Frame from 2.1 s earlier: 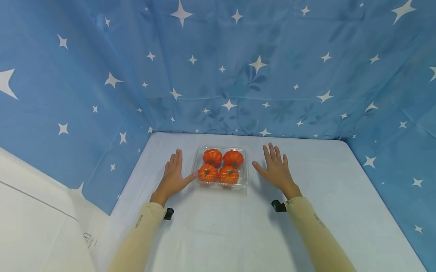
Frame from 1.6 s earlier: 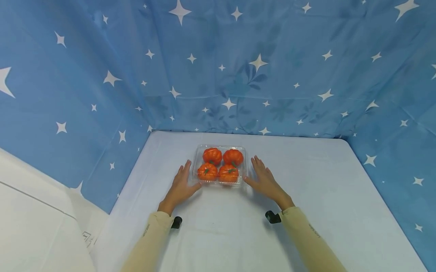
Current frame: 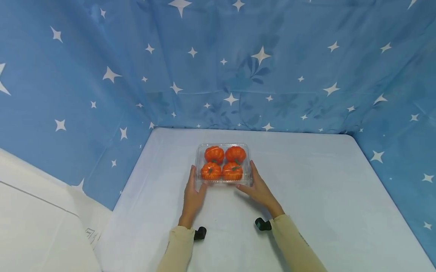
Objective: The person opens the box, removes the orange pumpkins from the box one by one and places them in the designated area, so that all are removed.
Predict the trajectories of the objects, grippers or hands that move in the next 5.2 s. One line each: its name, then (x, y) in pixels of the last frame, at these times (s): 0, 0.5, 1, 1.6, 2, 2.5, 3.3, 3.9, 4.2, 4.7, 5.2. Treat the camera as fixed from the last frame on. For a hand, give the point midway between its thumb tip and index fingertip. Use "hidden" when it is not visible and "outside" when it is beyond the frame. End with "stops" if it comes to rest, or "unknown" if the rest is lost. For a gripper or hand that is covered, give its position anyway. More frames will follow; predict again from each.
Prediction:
small orange pumpkin: (236, 154) (236, 154) (236, 154) (236, 154) (236, 154) (236, 154) (236, 154) (236, 154) (236, 154) (236, 154) (236, 166)
right hand: (247, 173) (247, 172) (243, 173) (248, 172) (253, 173) (257, 165) (258, 121) (256, 138) (257, 137) (238, 149) (235, 164)

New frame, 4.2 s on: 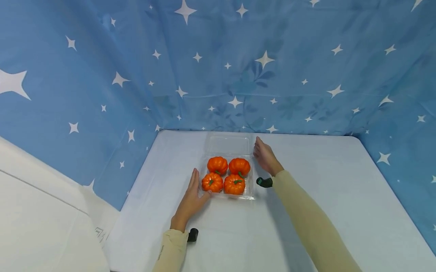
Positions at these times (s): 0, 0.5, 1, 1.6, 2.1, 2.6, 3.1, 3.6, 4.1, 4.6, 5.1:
small orange pumpkin: (239, 168) (239, 168) (237, 167) (239, 163) (239, 164) (246, 161) (259, 160) (267, 164) (269, 169) stops
right hand: (261, 139) (242, 150) (239, 166) (241, 161) (244, 158) (255, 155) (268, 155) (277, 157) (278, 165) (278, 166) (282, 164)

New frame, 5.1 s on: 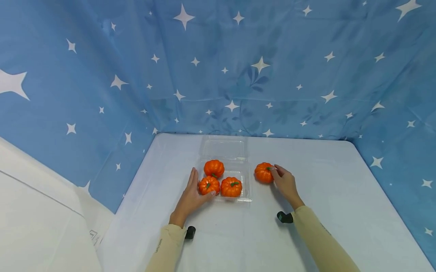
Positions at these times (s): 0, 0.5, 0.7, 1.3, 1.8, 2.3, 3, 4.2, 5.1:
small orange pumpkin: (231, 187) (231, 187) (231, 187) (231, 187) (231, 187) (231, 187) (230, 187) (235, 178) (250, 179)
right hand: (278, 166) (281, 157) (278, 154) (254, 161) (237, 175) (233, 186) (231, 187) (234, 175) (251, 176)

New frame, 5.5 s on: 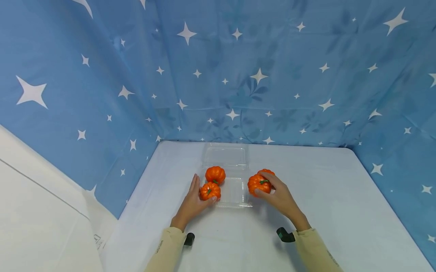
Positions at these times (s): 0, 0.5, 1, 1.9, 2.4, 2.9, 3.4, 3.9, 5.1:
small orange pumpkin: (260, 185) (269, 191) (272, 195) (268, 196) (266, 196) (269, 194) stops
right hand: (260, 183) (271, 188) (274, 193) (273, 196) (274, 195) (274, 187) (267, 174) (250, 165) (216, 170)

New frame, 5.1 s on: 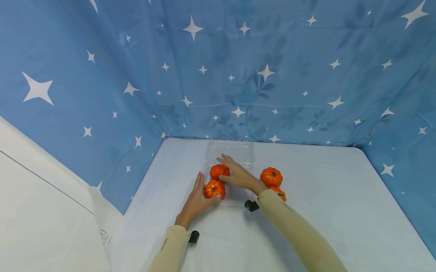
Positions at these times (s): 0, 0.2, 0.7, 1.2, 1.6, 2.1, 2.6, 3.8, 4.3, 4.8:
small orange pumpkin: (219, 173) (219, 173) (219, 173) (221, 170) (223, 169) (232, 168) (245, 163) (290, 165) (297, 177) (293, 180)
right hand: (221, 168) (219, 170) (222, 173) (223, 169) (228, 165) (239, 164) (253, 160) (303, 163) (309, 174) (306, 177)

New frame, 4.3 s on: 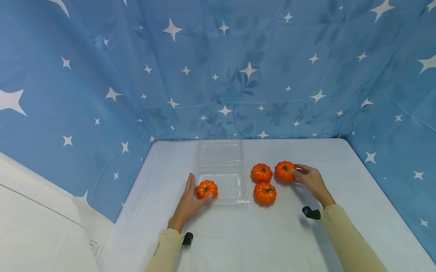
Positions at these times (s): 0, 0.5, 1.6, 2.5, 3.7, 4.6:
right hand: (296, 167) (294, 171) (296, 155) (239, 159) (210, 185) (212, 179)

